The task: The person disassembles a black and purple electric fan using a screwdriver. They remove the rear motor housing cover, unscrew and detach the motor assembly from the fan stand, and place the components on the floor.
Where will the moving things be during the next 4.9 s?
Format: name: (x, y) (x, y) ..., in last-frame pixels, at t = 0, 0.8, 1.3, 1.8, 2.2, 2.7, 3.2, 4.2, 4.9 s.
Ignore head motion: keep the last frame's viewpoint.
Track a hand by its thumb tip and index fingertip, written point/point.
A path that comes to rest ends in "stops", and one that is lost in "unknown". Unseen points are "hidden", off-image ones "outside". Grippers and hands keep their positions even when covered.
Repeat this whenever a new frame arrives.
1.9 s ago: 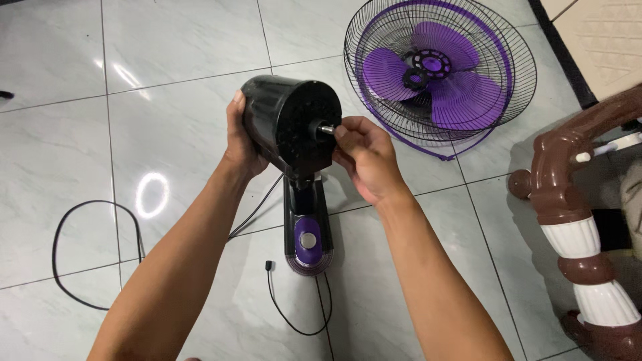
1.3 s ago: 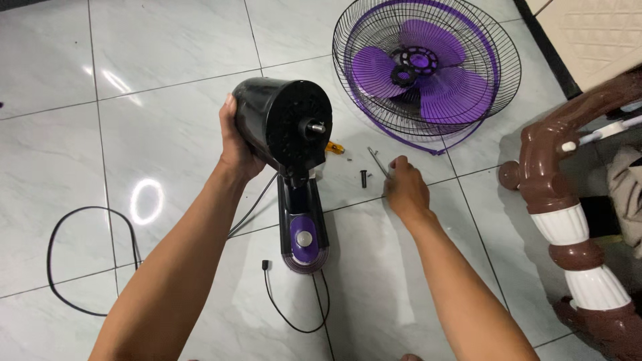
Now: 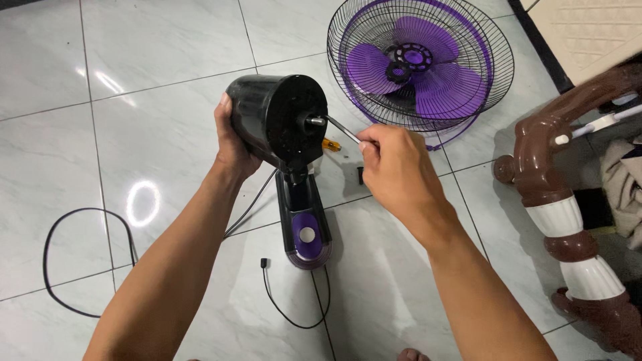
black cup-shaped motor housing: (260, 112) (261, 116) (260, 118) (265, 120) (268, 120) (264, 121) (268, 121) (266, 117) (271, 121)
round black vented motor cover: (297, 118) (299, 120) (299, 125) (303, 128) (306, 128) (303, 128) (305, 128) (303, 125) (309, 126)
metal screwdriver shaft: (358, 139) (367, 127) (341, 120) (335, 125) (336, 125) (351, 117) (344, 116) (404, 183) (383, 151)
left hand: (221, 91)/(269, 91) (222, 97)/(267, 92) (223, 99)/(270, 96) (229, 100)/(274, 97) (233, 98)/(279, 99) (228, 99)/(273, 96) (230, 98)/(277, 98) (226, 98)/(274, 96) (234, 98)/(279, 97)
right hand: (365, 147)/(361, 143) (345, 144)/(349, 137) (318, 120)/(322, 115) (325, 103)/(324, 119) (330, 103)/(330, 120) (326, 129)/(328, 119) (336, 134)/(333, 126) (379, 186)/(388, 172) (385, 151)/(382, 144)

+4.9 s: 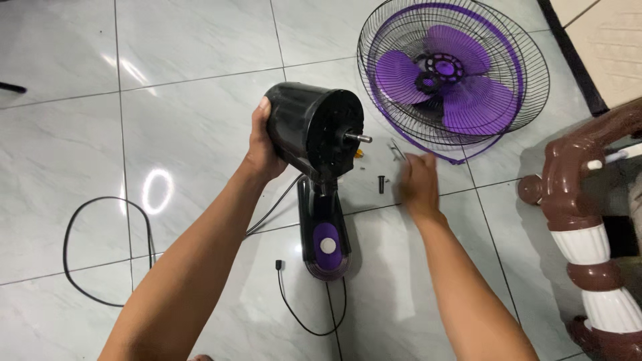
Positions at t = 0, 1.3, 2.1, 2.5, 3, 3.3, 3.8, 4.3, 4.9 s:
black and purple fan stand with motor: (323, 201) (328, 197) (328, 199) (329, 197) (325, 190) (328, 187) (335, 187) stops
black cup-shaped motor housing: (296, 122) (295, 115) (291, 120) (293, 117) (292, 119) (291, 118) (282, 120) (251, 118) (244, 118)
round black vented motor cover: (336, 131) (344, 121) (434, 118) (385, 204) (395, 209) stops
metal screwdriver shaft: (405, 160) (421, 191) stops
left hand: (261, 97)/(305, 98) (262, 94)/(305, 93) (257, 99)/(302, 97) (258, 98)/(307, 99) (254, 100)/(304, 96) (256, 100)/(306, 100) (242, 97)/(287, 95) (201, 107)/(253, 98) (195, 108)/(243, 103)
right hand: (406, 159)/(403, 152) (305, 153)/(378, 86) (396, 153)/(464, 88) (369, 228)/(404, 182) (310, 196)/(351, 137) (313, 185)/(341, 138) (330, 189)/(348, 142) (329, 190)/(346, 148) (333, 193)/(346, 151)

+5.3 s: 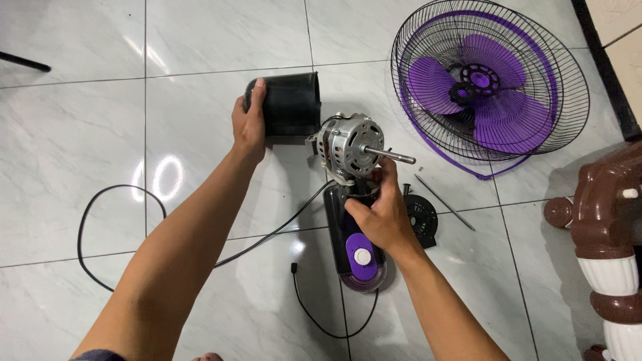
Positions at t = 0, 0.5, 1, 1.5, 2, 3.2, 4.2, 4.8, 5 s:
black and purple fan stand with motor: (356, 194) (355, 194) (341, 198) (307, 218) (314, 211) (322, 195) (325, 209) (319, 215) (319, 218)
left hand: (258, 81)/(260, 93) (269, 88)/(254, 96) (327, 186)/(307, 138) (357, 194)/(312, 132) (342, 205)/(301, 129) (330, 167)/(311, 140) (284, 127)/(277, 119) (263, 121)/(293, 126) (275, 129)/(285, 133)
right hand: (351, 200)/(370, 155) (351, 198)/(371, 158) (330, 185)/(358, 162) (322, 199)/(346, 153) (339, 221)/(337, 165) (314, 237)/(320, 195) (310, 243)/(336, 195) (316, 242)/(336, 215) (309, 241)/(326, 202)

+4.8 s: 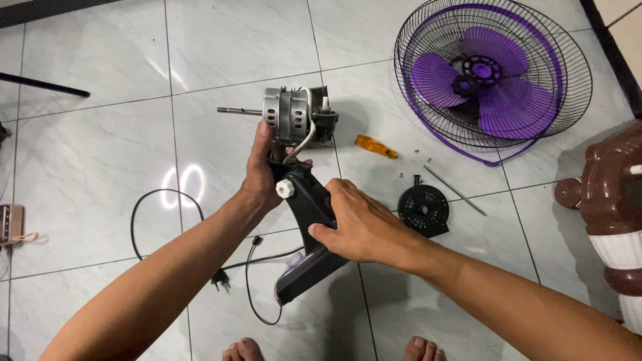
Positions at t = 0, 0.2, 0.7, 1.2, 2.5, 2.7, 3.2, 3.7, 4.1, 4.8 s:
black and purple fan stand with motor: (307, 201) (308, 203) (322, 223) (326, 218) stops
metal screwdriver shaft: (454, 190) (454, 190) (454, 190) (454, 190) (454, 190) (451, 189) (442, 189) (438, 158) (420, 150) (405, 162)
orange screwdriver handle: (375, 146) (375, 146) (375, 146) (375, 146) (375, 146) (375, 146) (384, 157) (380, 143) (358, 140) (363, 153)
left hand: (263, 123)/(292, 126) (275, 130)/(286, 133) (306, 165)/(301, 169) (322, 175)/(307, 178) (330, 176)/(309, 155) (379, 187)/(374, 171) (360, 166)/(381, 146) (375, 154)/(383, 138) (350, 150)/(361, 133) (352, 163)/(365, 145)
right hand: (318, 231)/(337, 206) (312, 230)/(328, 194) (332, 247)/(330, 225) (336, 239)/(335, 223) (345, 206)/(347, 189) (390, 186)/(385, 179) (448, 195)/(452, 190) (446, 165)/(450, 159) (438, 155)/(441, 149) (410, 164)/(410, 159)

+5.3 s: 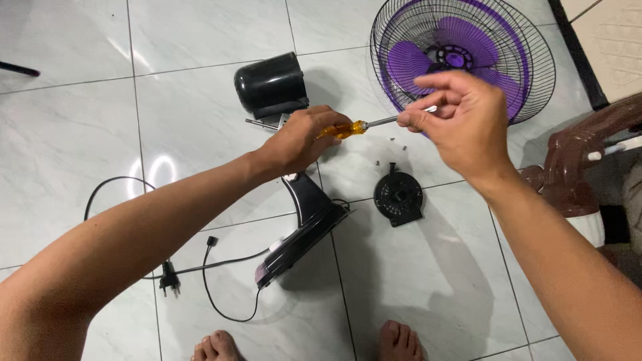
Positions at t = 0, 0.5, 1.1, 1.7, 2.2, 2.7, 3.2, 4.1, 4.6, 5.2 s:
black and purple fan stand with motor: (308, 198) (308, 198) (316, 197) (314, 196) (317, 196) (316, 199) (310, 174) (285, 170) (285, 170) (276, 167)
metal screwdriver shaft: (397, 118) (393, 110) (417, 108) (413, 137) (411, 137) (418, 132) (420, 104) (404, 99) (416, 96) (407, 105)
orange screwdriver handle: (343, 130) (350, 138) (369, 152) (376, 175) (376, 174) (381, 171) (414, 169) (418, 163) (423, 162) (419, 167)
left hand: (339, 141)/(347, 124) (344, 152)/(357, 133) (291, 145)/(273, 155) (298, 146)/(293, 152) (304, 157)/(294, 163) (307, 164)/(295, 164) (302, 138)/(298, 127) (275, 133)/(290, 117) (277, 137)/(296, 105) (269, 126)/(299, 119)
right hand: (409, 107)/(416, 81) (409, 91)/(423, 91) (386, 132)/(377, 130) (390, 157)/(380, 155) (390, 157)/(380, 155) (395, 154)/(385, 151) (416, 136)/(401, 129) (405, 158)/(402, 127) (408, 153)/(409, 123) (405, 159)/(403, 130)

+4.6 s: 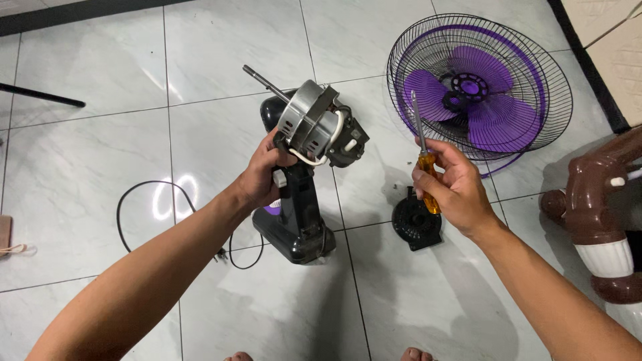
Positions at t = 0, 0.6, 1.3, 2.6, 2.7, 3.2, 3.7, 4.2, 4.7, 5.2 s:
black and purple fan stand with motor: (297, 191) (289, 187) (313, 183) (317, 171) (317, 170) (319, 166) (322, 169) (323, 174) (327, 181) (327, 183)
metal screwdriver shaft: (418, 120) (411, 128) (404, 133) (352, 139) (350, 139) (347, 136) (342, 138) (343, 145) stops
orange screwdriver handle: (428, 182) (425, 186) (421, 190) (383, 197) (380, 197) (374, 193) (361, 168) (360, 176) (360, 181) (362, 181)
left hand: (290, 160)/(307, 130) (283, 150)/(310, 143) (300, 139)/(314, 143) (303, 139)/(318, 139) (305, 139)/(320, 139) (306, 136)/(320, 135) (302, 142)/(319, 140) (302, 148)/(314, 146) (303, 155)/(313, 147) (300, 156)/(311, 149)
right hand: (414, 173)/(415, 144) (411, 179)/(410, 151) (405, 182)/(403, 154) (374, 183)/(358, 170) (373, 181)/(355, 172) (371, 177)/(350, 173) (371, 185)/(351, 193) (381, 191)/(361, 189) stops

